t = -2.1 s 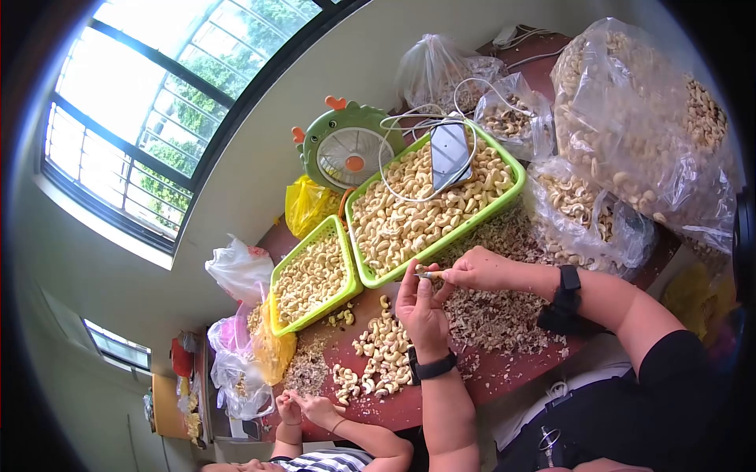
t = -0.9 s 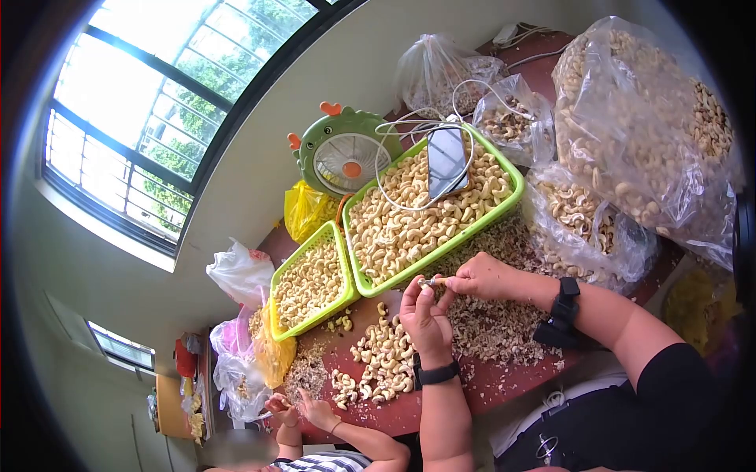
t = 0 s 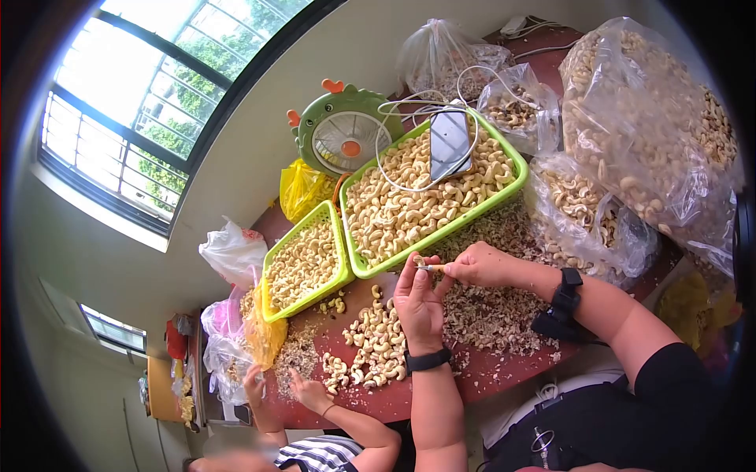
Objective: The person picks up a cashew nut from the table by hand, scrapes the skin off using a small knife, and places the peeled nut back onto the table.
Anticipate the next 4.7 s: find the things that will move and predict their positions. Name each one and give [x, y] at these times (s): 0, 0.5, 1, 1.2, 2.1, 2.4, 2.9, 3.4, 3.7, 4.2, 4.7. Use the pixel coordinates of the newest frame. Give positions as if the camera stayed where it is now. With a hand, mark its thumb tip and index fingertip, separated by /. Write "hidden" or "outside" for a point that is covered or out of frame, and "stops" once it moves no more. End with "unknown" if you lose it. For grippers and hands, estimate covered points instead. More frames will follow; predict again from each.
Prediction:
small knife with wooden handle: [437, 268] [441, 261] [443, 259] [447, 250] [445, 251] [442, 261] [446, 249] [439, 264] [440, 261] [438, 268] [438, 268]
right hand: [446, 270]/[464, 285] [449, 263]/[468, 277] [452, 261]/[467, 274] [453, 254]/[468, 272] [454, 254]/[475, 269] [452, 263]/[473, 275] [455, 253]/[479, 264] [448, 266]/[473, 278] stops

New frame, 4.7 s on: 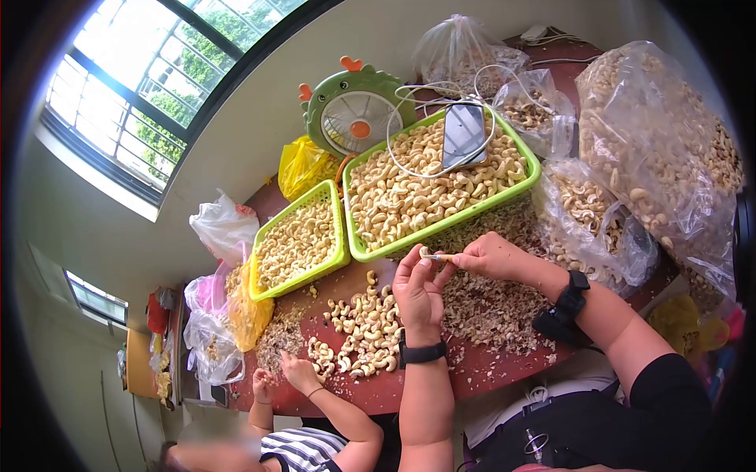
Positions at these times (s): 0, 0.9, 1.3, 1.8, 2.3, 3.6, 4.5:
small knife with wooden handle: [443, 257] [445, 257] [445, 258] [447, 253] [444, 257] [462, 234] [450, 249]
cashew nut: [424, 251] [426, 254] [426, 254] [427, 255] [427, 258] [384, 270] hidden
left hand: [426, 263]/[422, 248] [427, 264]/[420, 249] [428, 264]/[420, 250] [432, 264]/[423, 251] [429, 267]/[421, 252] [391, 276]/[379, 269] [424, 340]/[416, 334]
right hand: [455, 260]/[478, 273] [454, 259]/[475, 274] [453, 260]/[476, 275] [456, 255]/[471, 273] [454, 258]/[470, 275] [468, 233]/[492, 254] [464, 253]/[487, 262]

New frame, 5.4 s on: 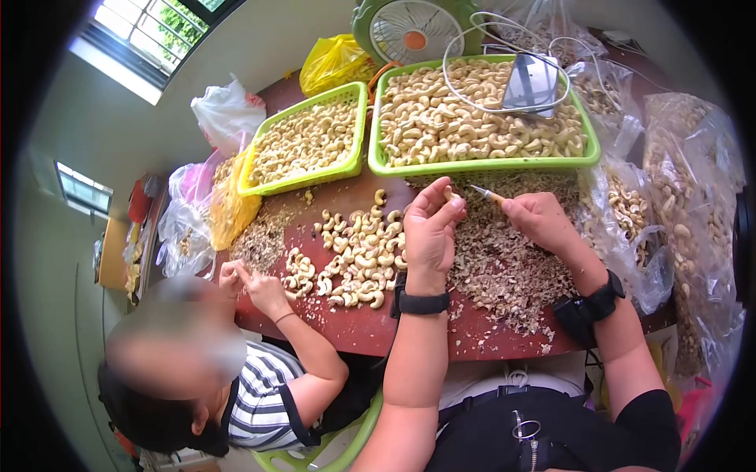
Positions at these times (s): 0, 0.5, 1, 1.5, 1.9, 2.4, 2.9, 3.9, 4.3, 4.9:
cashew nut: [450, 194] [476, 190] [473, 194] [476, 196] [478, 191] [478, 195] [478, 201] [479, 194] stops
left hand: [454, 199]/[446, 181] [477, 202]/[473, 182] [476, 205]/[470, 191] [477, 204]/[471, 194] [476, 202]/[469, 188] [477, 206]/[468, 194] [478, 208]/[470, 197] [480, 205]/[475, 184] [478, 202]/[476, 188] [483, 202]/[476, 191]

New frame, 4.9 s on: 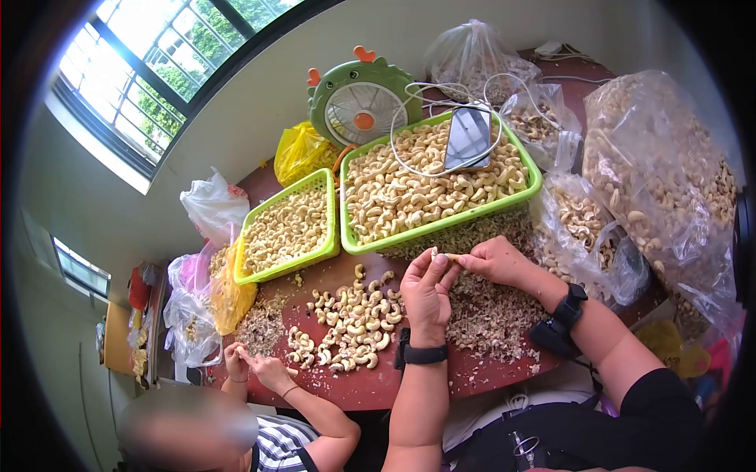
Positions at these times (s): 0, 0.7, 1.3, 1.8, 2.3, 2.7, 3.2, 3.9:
cashew nut: [433, 253] [433, 253] [436, 252] [437, 250] [434, 249] [433, 249] [434, 253] [418, 256]
left hand: [439, 258]/[433, 250] [442, 258]/[434, 251] [442, 256]/[438, 251] [427, 256]/[432, 248] [434, 259]/[428, 246] [433, 260]/[429, 249] [432, 261]/[428, 252] [410, 261]/[406, 249]

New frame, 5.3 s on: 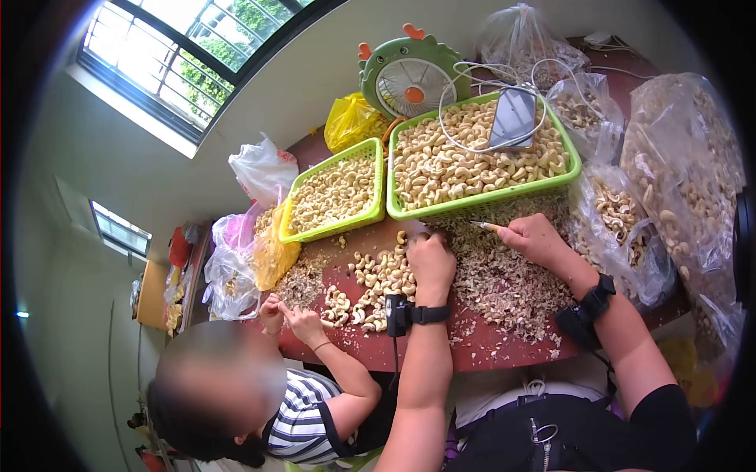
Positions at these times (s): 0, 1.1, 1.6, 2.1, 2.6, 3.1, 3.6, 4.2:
small knife with wooden handle: [490, 227] [486, 231] [484, 236] [480, 243] [485, 243] [484, 245] [487, 238] [483, 237]
left hand: [441, 243]/[441, 239] [467, 242]/[461, 226] [470, 247]/[462, 225] [469, 249]/[461, 224] [470, 251]/[465, 228] [471, 251]/[467, 230] [475, 242]/[470, 228] [476, 241]/[470, 233]
right hand: [501, 233]/[514, 243] [496, 237]/[512, 252] [494, 241]/[512, 255] [491, 249]/[509, 259] [493, 249]/[511, 260] [493, 250]/[515, 262] [494, 243]/[514, 255] [494, 243]/[512, 255]

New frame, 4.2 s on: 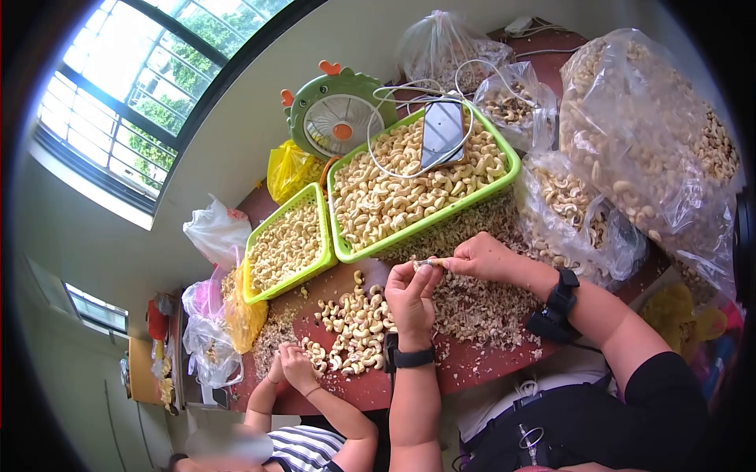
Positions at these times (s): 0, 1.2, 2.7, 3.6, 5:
left hand: [425, 268]/[418, 261] [417, 269]/[413, 259] [409, 268]/[409, 261] [410, 268]/[405, 256] [411, 271]/[401, 256]

